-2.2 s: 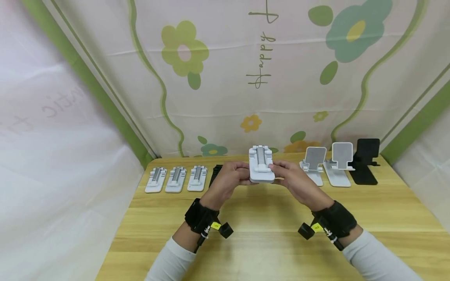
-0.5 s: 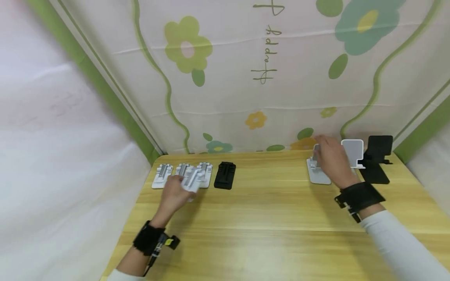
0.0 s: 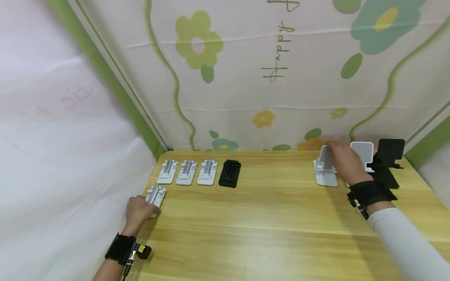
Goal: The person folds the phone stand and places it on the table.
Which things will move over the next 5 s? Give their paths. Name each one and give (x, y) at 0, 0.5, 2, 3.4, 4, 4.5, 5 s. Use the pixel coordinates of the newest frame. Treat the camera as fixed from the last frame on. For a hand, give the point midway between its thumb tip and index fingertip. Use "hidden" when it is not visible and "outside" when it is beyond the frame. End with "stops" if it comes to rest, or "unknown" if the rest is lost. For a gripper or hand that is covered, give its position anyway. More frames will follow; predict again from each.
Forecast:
white folding phone stand: (325, 167) (323, 167) (279, 174) (274, 177) (268, 167) stops
left hand: (151, 212) (162, 188) (269, 177) (268, 174) (262, 165) (260, 163) (260, 161)
right hand: (330, 149) (328, 149) (276, 159) (278, 164) (268, 177) (278, 159) (278, 164)

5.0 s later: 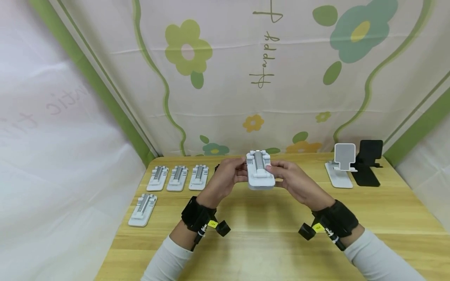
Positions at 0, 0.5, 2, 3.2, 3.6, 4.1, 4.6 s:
white folding phone stand: (260, 169) (261, 172) (170, 204) stops
white folding phone stand: (342, 165) (342, 165) (338, 167) (308, 169) (276, 180) (273, 173) (275, 175)
left hand: (250, 163) (254, 167) (162, 209) (228, 180) (269, 183) stops
right hand: (267, 166) (267, 170) (339, 148) (316, 147) (282, 155) (275, 158) (274, 159)

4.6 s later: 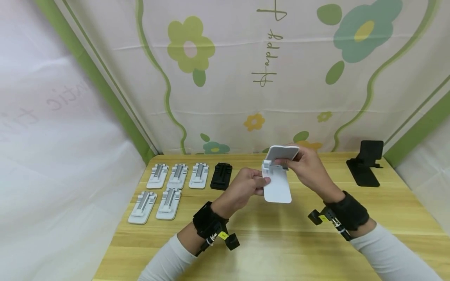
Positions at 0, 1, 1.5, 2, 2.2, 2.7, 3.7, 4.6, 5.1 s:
white folding phone stand: (278, 174) (258, 163) (259, 165) (263, 169) (265, 170) (264, 172) (207, 189) (194, 198) (192, 201)
black folding phone stand: (366, 164) (366, 164) (366, 164) (366, 164) (366, 164) (366, 164) (366, 164) (360, 164) (310, 155)
left hand: (272, 181) (253, 164) (252, 165) (256, 167) (256, 165) (258, 170) (209, 200) (196, 203) (253, 180)
right hand: (276, 158) (264, 177) (270, 165) (271, 172) (272, 173) (272, 177) (329, 148) (368, 146) (306, 145)

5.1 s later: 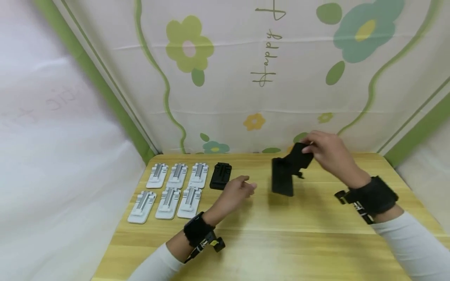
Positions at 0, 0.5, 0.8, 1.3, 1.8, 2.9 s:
black folding phone stand: (289, 169) (271, 179) (270, 175) (272, 177) (271, 175) hidden
left hand: (251, 181) (261, 189) stops
right hand: (305, 147) (281, 154) (276, 155) (278, 158) (280, 153) unknown

